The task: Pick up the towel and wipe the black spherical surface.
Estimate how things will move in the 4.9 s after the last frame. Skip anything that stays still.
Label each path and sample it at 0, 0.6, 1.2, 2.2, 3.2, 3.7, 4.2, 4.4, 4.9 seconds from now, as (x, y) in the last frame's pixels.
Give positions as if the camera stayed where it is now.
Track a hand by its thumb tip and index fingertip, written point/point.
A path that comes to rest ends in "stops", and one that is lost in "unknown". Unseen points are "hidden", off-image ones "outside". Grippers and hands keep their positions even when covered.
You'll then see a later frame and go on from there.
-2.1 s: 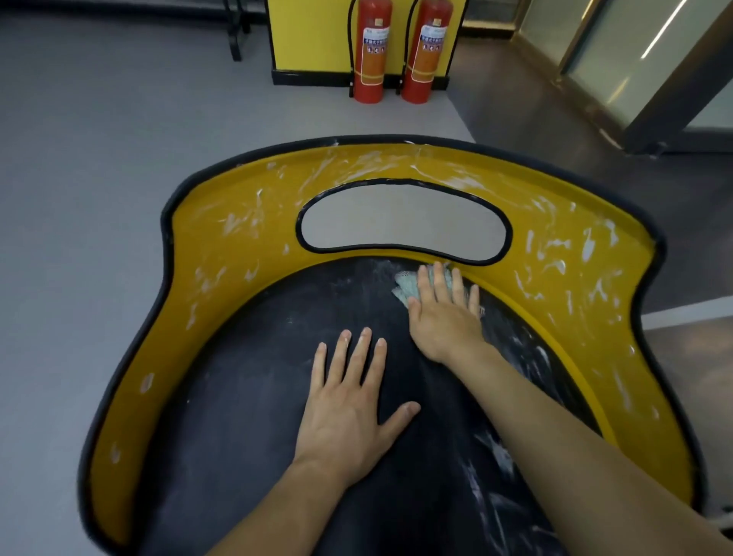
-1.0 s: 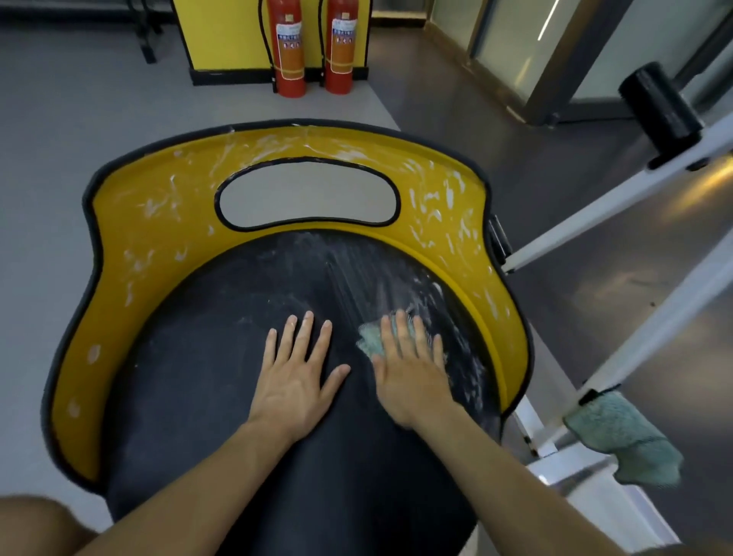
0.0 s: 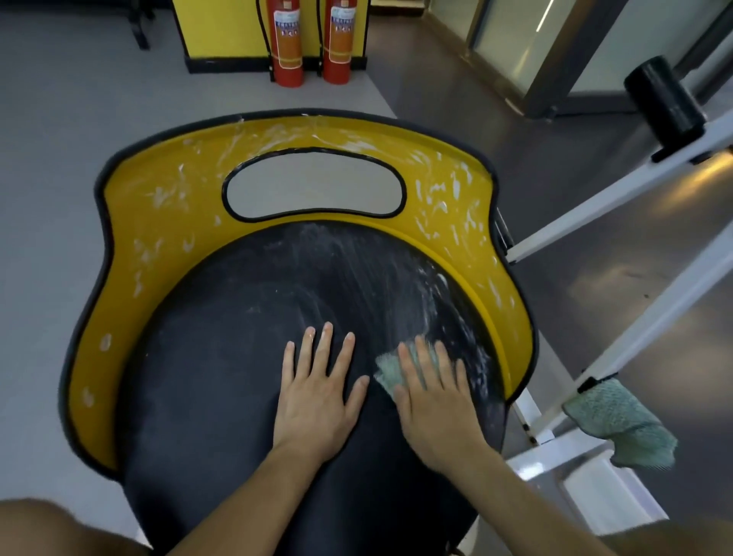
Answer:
small light green towel: (412, 369) (410, 284) (424, 393) (442, 385) (445, 346) (413, 260) (449, 371) (449, 353) (430, 281)
left hand: (361, 375)/(343, 335) (361, 374)/(345, 333) (360, 376)/(343, 335) (374, 382)/(346, 341) (398, 380)/(384, 338) stops
right hand: (400, 387)/(406, 348) (399, 291)/(410, 263) (411, 412)/(423, 373) (424, 398)/(444, 369) (435, 357)/(447, 322) (404, 265)/(416, 243) (434, 381)/(455, 351) (432, 362)/(455, 331) (421, 288)/(436, 264)

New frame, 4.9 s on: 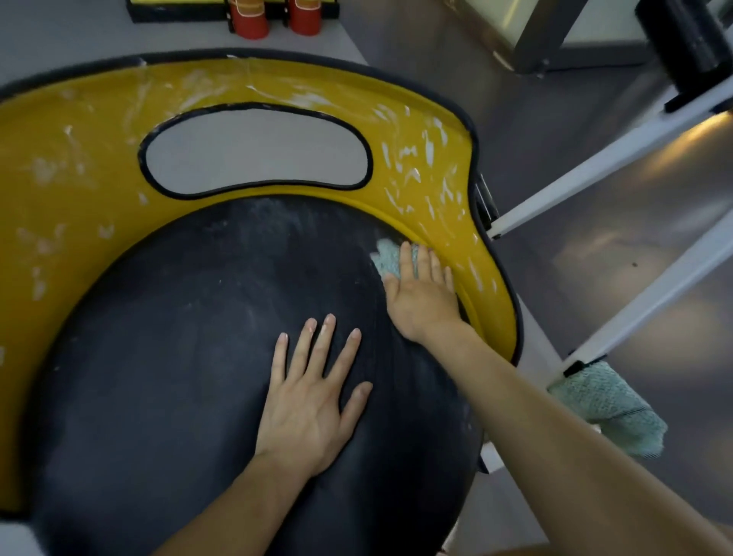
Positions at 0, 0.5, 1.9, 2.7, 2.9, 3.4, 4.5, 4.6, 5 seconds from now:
small light green towel: (403, 263) (422, 384) (439, 370) (427, 334) (410, 265) (396, 319) (362, 375) (322, 351) (233, 360)
left hand: (361, 381)/(349, 331) (363, 380)/(348, 331) (361, 382)/(347, 333) (360, 382)/(348, 333) (360, 381)/(348, 331) (360, 382)/(348, 332) (259, 362)/(238, 315) (214, 381)/(193, 330) (190, 380)/(136, 349)
right hand: (392, 272)/(409, 243) (411, 400)/(437, 359) (422, 384)/(450, 348) (413, 346)/(442, 312) (397, 272)/(423, 247) (385, 337)/(399, 296) (349, 403)/(361, 354) (314, 375)/(321, 329) (230, 386)/(234, 333)

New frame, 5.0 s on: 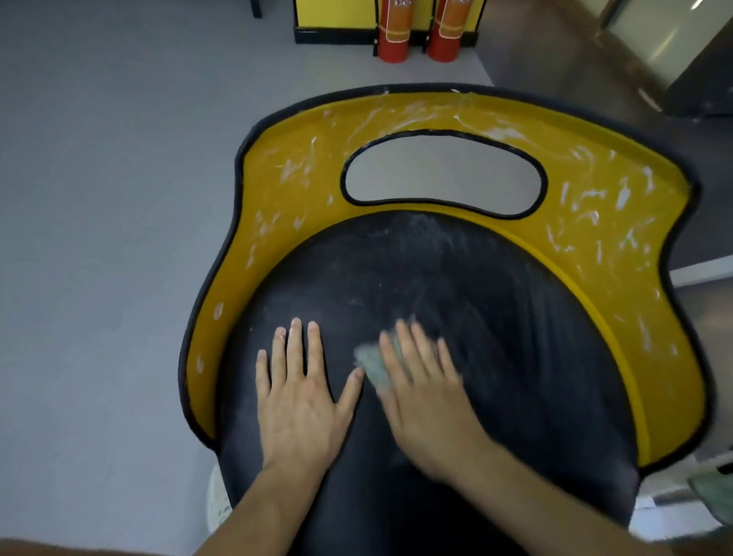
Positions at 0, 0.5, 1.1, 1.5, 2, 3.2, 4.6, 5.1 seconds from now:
small light green towel: (389, 359) (356, 293) (358, 264) (426, 238) (455, 234) (377, 228) (443, 239) (426, 333)
left hand: (354, 368)/(309, 328) (334, 369)/(302, 330) (345, 314)/(323, 281) (345, 315)/(321, 282) (338, 313)/(305, 285) (337, 315)/(309, 284) stops
right hand: (386, 382)/(391, 335) (352, 309)/(357, 271) (351, 278)/(358, 241) (413, 248)/(433, 220) (444, 241)/(460, 218) (372, 239)/(383, 210) (442, 249)/(445, 221) (420, 354)/(425, 316)

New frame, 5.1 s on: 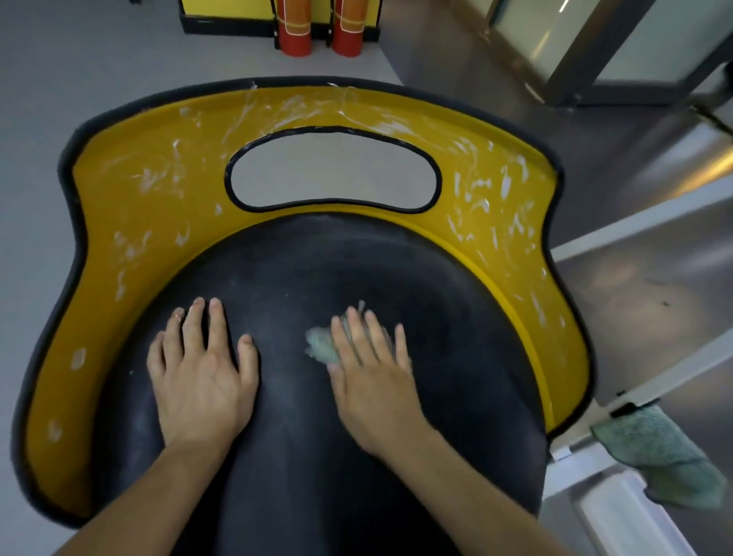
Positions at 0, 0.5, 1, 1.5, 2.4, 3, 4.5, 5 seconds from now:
small light green towel: (340, 342) (330, 370) (366, 371) (492, 374) (320, 274) (244, 253) (124, 468) (128, 494)
left hand: (240, 338)/(204, 306) (238, 339)/(204, 308) (241, 341)/(211, 306) (271, 405)/(240, 352) (235, 456)/(207, 410) (240, 460)/(213, 407) (273, 486)/(243, 440) (270, 461)/(218, 423)
right hand: (335, 365)/(338, 323) (319, 400)/(326, 347) (354, 406)/(365, 355) (494, 396)/(497, 353) (306, 292)/(324, 256) (250, 264)/(242, 232) (143, 476)/(103, 468) (158, 483)/(82, 500)

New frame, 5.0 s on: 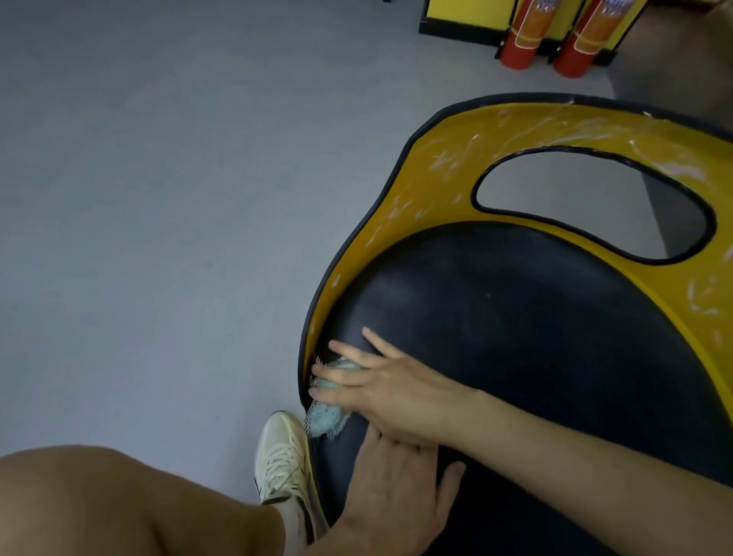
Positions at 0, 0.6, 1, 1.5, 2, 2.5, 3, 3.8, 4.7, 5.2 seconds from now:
small light green towel: (336, 397) (412, 266) (484, 273) (384, 349) (391, 289) (414, 250) (591, 265) (568, 257) (533, 274) (609, 293)
left hand: (445, 432)/(404, 377) (437, 454)/(399, 387) (416, 399)/(387, 343) (411, 401)/(392, 357) (413, 407)/(395, 353) (409, 411)/(393, 352) (419, 397)/(392, 354) (423, 394)/(396, 354) (420, 396)/(391, 355) (424, 400)/(402, 353)
right hand: (354, 400)/(310, 384) (418, 275)/(409, 244) (497, 285)/(489, 257) (400, 348)/(371, 338) (405, 296)/(383, 264) (426, 271)/(419, 249) (599, 268)/(596, 259) (581, 267)/(576, 251) (535, 299)/(542, 267) (624, 312)/(623, 276)

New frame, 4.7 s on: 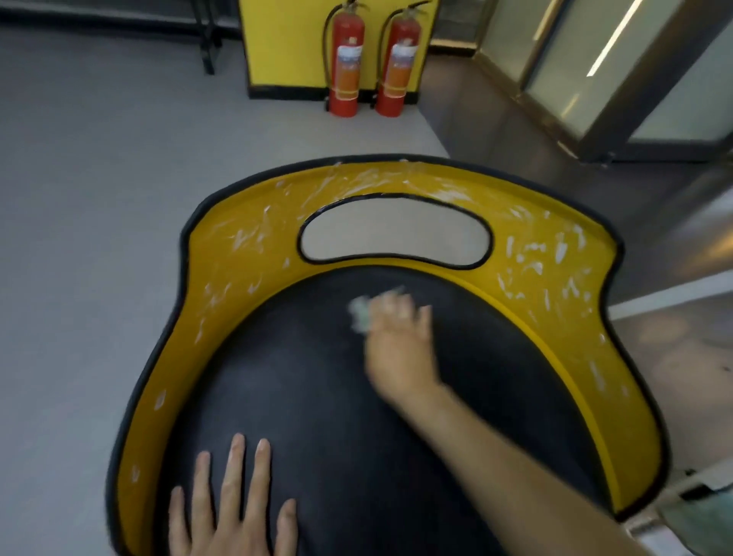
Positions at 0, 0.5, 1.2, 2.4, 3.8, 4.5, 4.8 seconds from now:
small light green towel: (376, 312) (445, 305) (487, 315) (500, 339) (337, 328) (310, 300) (443, 294)
left hand: (286, 495)/(253, 455) (294, 496)/(263, 449) (414, 374)/(396, 329) (466, 377)/(446, 323) (317, 396)/(272, 338) (317, 391)/(275, 344) (331, 386)/(287, 338)
right hand: (382, 336)/(383, 301) (460, 317)/(450, 286) (493, 327)/(494, 300) (501, 357)/(510, 323) (354, 345)/(340, 303) (326, 303)/(314, 278) (452, 302)/(445, 281)

